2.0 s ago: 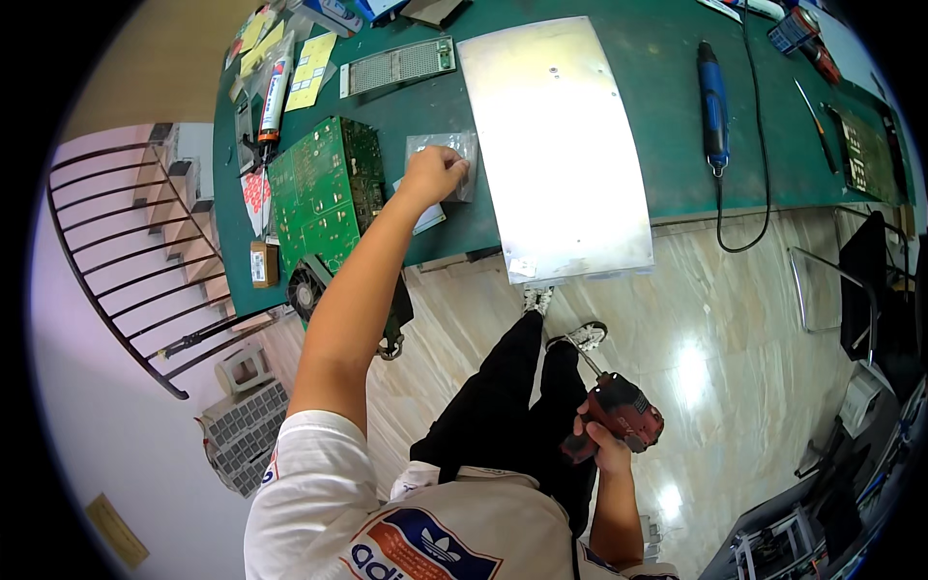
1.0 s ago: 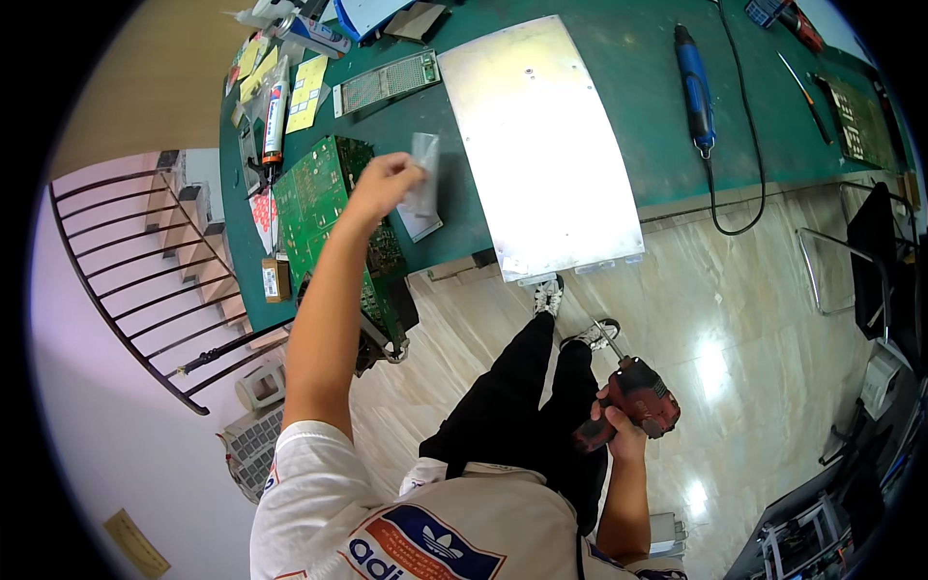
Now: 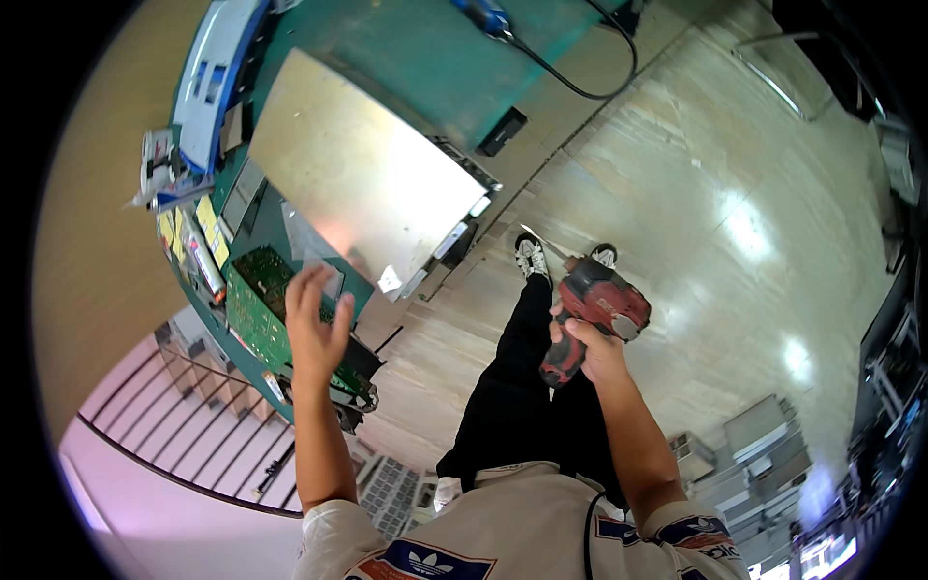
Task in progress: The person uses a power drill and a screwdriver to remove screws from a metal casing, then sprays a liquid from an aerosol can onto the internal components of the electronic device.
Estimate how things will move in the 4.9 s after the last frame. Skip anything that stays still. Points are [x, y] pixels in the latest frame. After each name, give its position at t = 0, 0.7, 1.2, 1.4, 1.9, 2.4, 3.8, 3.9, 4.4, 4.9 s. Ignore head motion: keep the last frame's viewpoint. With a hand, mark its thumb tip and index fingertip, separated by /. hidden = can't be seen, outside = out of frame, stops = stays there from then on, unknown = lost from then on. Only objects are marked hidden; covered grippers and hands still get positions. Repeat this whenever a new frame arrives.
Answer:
red and black power drill: [599, 299] [539, 306] [539, 309] [540, 292] [550, 299] [516, 304] [510, 292] [509, 292] [516, 286] [518, 275]
left hand: [344, 298]/[330, 272] [405, 237]/[385, 193] [404, 241]/[383, 197] [408, 245]/[388, 199] stops
right hand: [570, 325]/[569, 280] [504, 324]/[502, 304] [506, 325]/[501, 303] [504, 310]/[506, 289] [511, 318]/[511, 294] [478, 310]/[479, 294] [472, 309]/[472, 286] [470, 309]/[471, 287] [478, 303]/[476, 287] [480, 296]/[481, 276]

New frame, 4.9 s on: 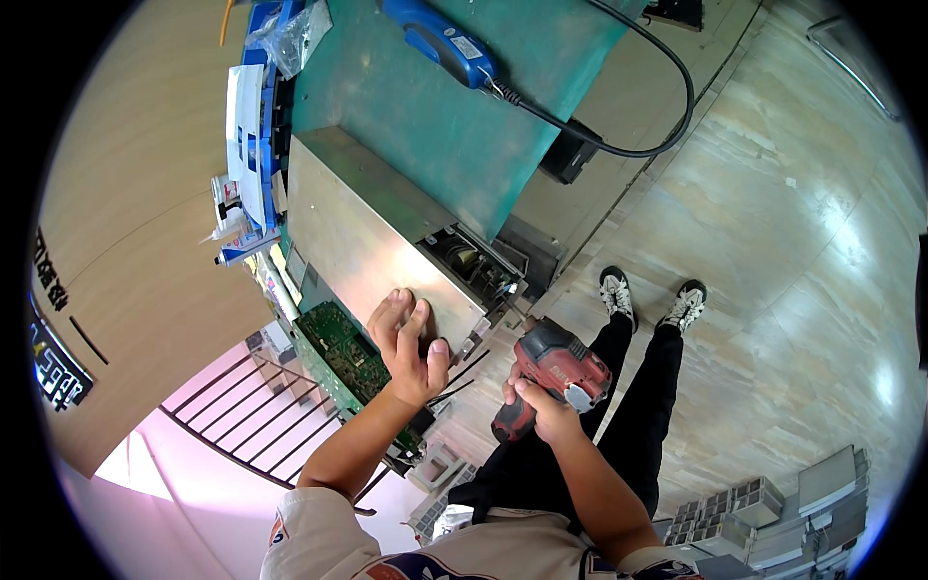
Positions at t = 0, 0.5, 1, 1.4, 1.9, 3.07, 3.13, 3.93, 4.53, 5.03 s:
red and black power drill: [560, 362] [560, 360] [557, 363] [557, 370] [554, 366] [505, 411] [508, 408] [529, 385] [534, 379] [516, 381]
left hand: [433, 341]/[423, 301] [427, 295]/[425, 256] [443, 275]/[449, 220] [446, 276]/[453, 227] [442, 274]/[447, 223] [419, 274]/[423, 209] [421, 274]/[426, 207] [416, 262]/[403, 185] [435, 283]/[465, 209] [407, 257]/[422, 199]
right hand: [515, 386]/[520, 362] [521, 384]/[526, 352] [518, 389]/[520, 361] [514, 394]/[516, 374] [513, 392]/[517, 364] [488, 419]/[464, 396] [491, 419]/[466, 392] [528, 397]/[496, 352] [531, 390]/[527, 342] [502, 422]/[499, 387]

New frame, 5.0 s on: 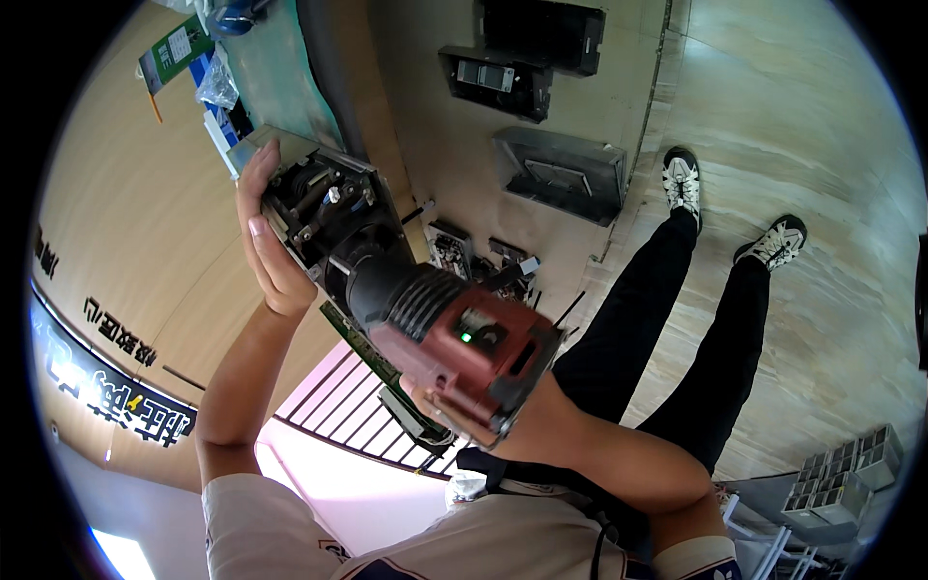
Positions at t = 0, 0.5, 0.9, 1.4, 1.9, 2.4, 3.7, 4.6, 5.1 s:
red and black power drill: [452, 339] [452, 327] [458, 339] [499, 330] [490, 317] [612, 322] [425, 8] hidden hidden
left hand: [254, 217]/[273, 151] [261, 221]/[279, 154] [260, 222]/[277, 156] [228, 228]/[274, 143] [239, 214]/[275, 146] [284, 199]/[290, 147] [331, 230]/[281, 164] [310, 218]/[264, 174] [375, 336]/[315, 306]
right hand: [435, 404]/[414, 352] [412, 387]/[392, 364] [433, 400]/[421, 344] [462, 392]/[453, 342] [454, 378]/[441, 338] [534, 387]/[540, 334] [429, 134]/[467, 72] unknown

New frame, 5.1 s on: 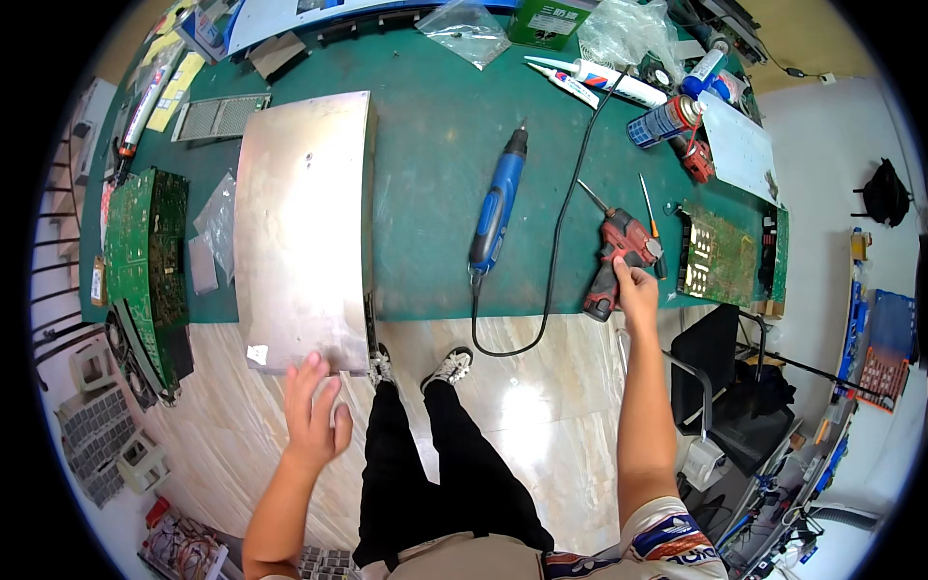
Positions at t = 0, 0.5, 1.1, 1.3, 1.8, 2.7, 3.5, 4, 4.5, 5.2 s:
screwdriver with green and orange handle: [654, 229] [672, 219] [574, 363] [420, 447] [373, 415] [366, 404] [346, 430] [340, 420] [342, 394] [338, 393]
left hand: [334, 402]/[336, 379] [411, 464]/[410, 449] [450, 472]/[429, 446] [455, 471]/[420, 441] [383, 437]/[361, 428] [385, 427]/[366, 429] [375, 445]/[357, 451] [363, 446]/[346, 445] [360, 421]/[345, 418] [352, 417]/[338, 415]
right hand: [621, 259]/[615, 276] [670, 218]/[679, 213] [587, 336]/[595, 312] [424, 432]/[421, 415] [392, 336]/[387, 329] [434, 297]/[421, 298] [434, 298]/[417, 299] [431, 295]/[420, 290] [429, 299]/[417, 295] [382, 323]/[374, 329]

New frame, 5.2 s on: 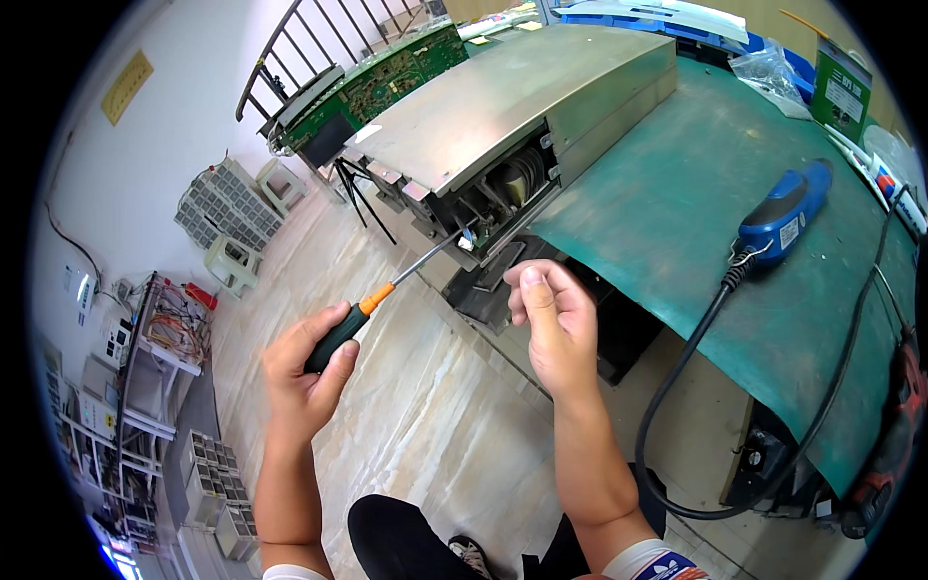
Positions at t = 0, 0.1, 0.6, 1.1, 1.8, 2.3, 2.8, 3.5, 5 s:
screwdriver with green and orange handle: [377, 299] [376, 299] [378, 299] [377, 297] [384, 294] [384, 302] [370, 398] [461, 464] [393, 288]
left hand: [352, 345]/[341, 307] [352, 347]/[342, 308] [356, 336]/[356, 306] [359, 333]/[358, 297] [365, 337]/[360, 290] [367, 345]/[361, 305] [356, 430]/[350, 400] [443, 486]/[445, 471] [409, 346]/[376, 301]
right hand: [527, 270]/[508, 282] [528, 263]/[504, 272] [499, 248]/[490, 259] [497, 252]/[494, 264] [504, 253]/[500, 266] [505, 251]/[498, 265] [546, 357]/[540, 356] [536, 495]/[538, 494] [546, 493]/[549, 492]

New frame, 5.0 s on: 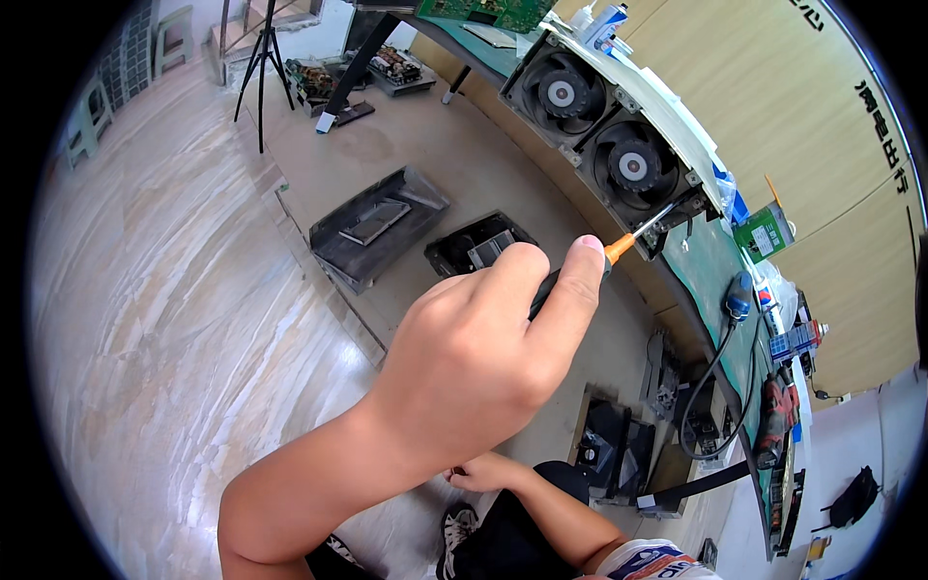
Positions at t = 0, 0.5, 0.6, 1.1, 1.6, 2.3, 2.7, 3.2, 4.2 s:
screwdriver with green and orange handle: [619, 248] [623, 244] [623, 244] [629, 248] [675, 232] [615, 189] [572, 149] [589, 110] [577, 111]
left hand: [538, 312]/[581, 248] [547, 308]/[580, 241] [552, 306]/[583, 241] [574, 316]/[588, 251] [586, 285]/[645, 228] [567, 219]/[669, 167] [579, 190]/[608, 120] [593, 183]/[605, 87] [604, 169]/[541, 134]

